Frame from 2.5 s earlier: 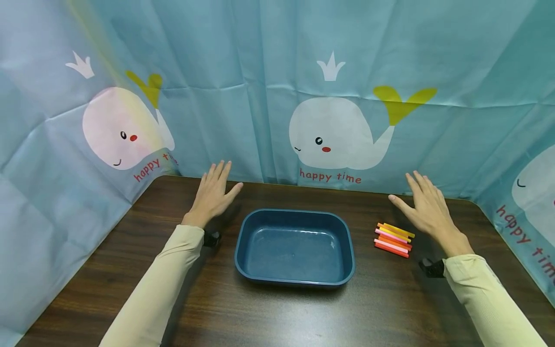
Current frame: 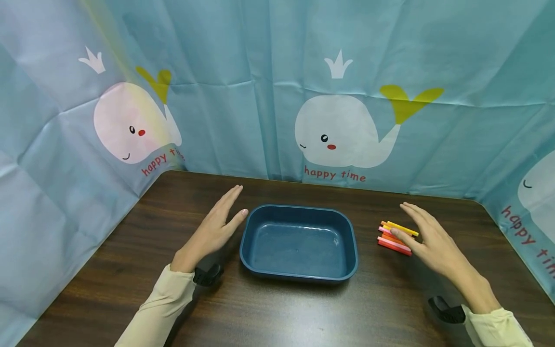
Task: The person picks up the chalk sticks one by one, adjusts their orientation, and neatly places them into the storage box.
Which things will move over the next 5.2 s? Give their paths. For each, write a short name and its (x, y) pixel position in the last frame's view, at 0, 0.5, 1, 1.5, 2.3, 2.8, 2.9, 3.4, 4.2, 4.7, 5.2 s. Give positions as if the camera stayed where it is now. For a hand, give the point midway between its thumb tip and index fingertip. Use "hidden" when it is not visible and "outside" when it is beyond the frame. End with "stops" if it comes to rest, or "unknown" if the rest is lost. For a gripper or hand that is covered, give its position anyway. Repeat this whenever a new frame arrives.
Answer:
red chalk stick: (395, 249) (395, 249) (395, 249) (395, 249) (395, 249) (393, 248) (392, 249) (393, 251) (388, 240) (377, 232) (369, 229)
right hand: (394, 218) (390, 226) (389, 237) (386, 242) (382, 249) (382, 250) (382, 250) (383, 252) (378, 238) (369, 232) (359, 224)

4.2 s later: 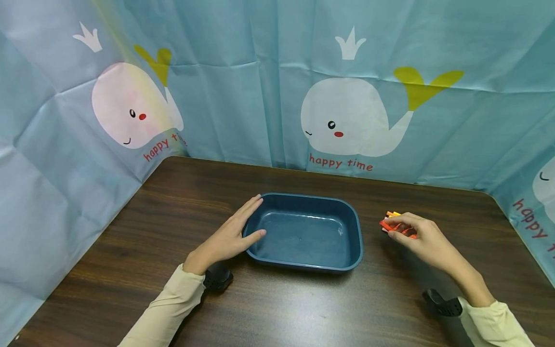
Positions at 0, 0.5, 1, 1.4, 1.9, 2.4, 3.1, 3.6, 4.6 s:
red chalk stick: (395, 232) (384, 225) (376, 221) (363, 219) (350, 216) (331, 217) (305, 221) (294, 228) (280, 233)
right hand: (384, 231) (376, 224) (366, 216) (354, 215) (342, 211) (323, 212) (298, 216) (288, 221) (276, 227)

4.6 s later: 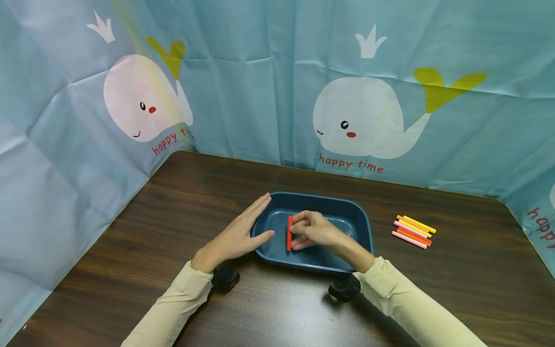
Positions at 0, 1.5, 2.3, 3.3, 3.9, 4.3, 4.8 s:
red chalk stick: (290, 233) (270, 233) stops
right hand: (285, 227) (305, 222) (352, 213) (394, 219) (407, 224) (410, 231) (409, 236)

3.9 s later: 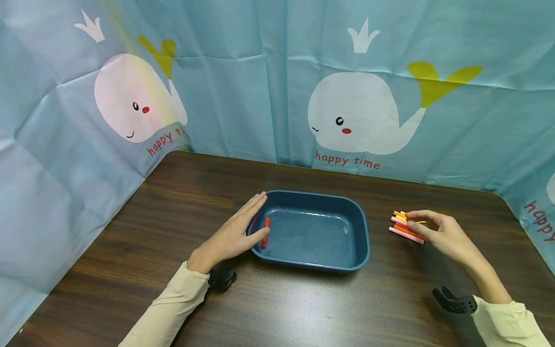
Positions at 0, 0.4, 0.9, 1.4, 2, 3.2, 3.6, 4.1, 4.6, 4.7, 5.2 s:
red chalk stick: (410, 231) (410, 231) (410, 231) (409, 233) (409, 234) (395, 224) (389, 221) (379, 218) (366, 216) (363, 216) (344, 219)
right hand: (404, 221) (406, 228) (406, 233) (406, 236) (404, 238) (389, 224) (382, 221) (373, 216) (359, 213) (356, 213) (336, 216)

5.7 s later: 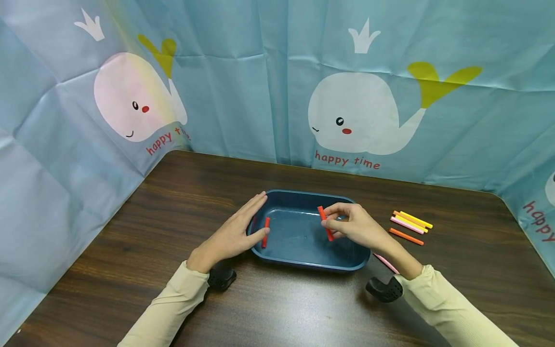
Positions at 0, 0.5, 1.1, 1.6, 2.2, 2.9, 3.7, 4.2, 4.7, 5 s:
red chalk stick: (326, 224) (314, 225) (302, 230) (293, 233) (285, 233) (269, 233) stops
right hand: (318, 220) (305, 222) (293, 228) (286, 230) (280, 230) (289, 226) (332, 220) (353, 221) (370, 227) (374, 233)

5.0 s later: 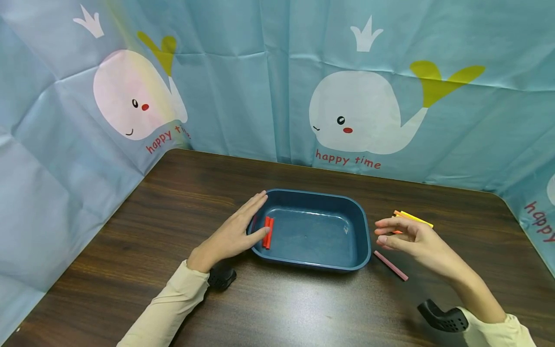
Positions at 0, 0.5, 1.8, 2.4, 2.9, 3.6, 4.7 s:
pink chalk stick: (391, 265) (391, 265) (391, 254) (386, 234) (377, 224) (351, 218) (316, 219)
right hand: (375, 233) (375, 248) (379, 250) (378, 229) (368, 217) (344, 212) (309, 214)

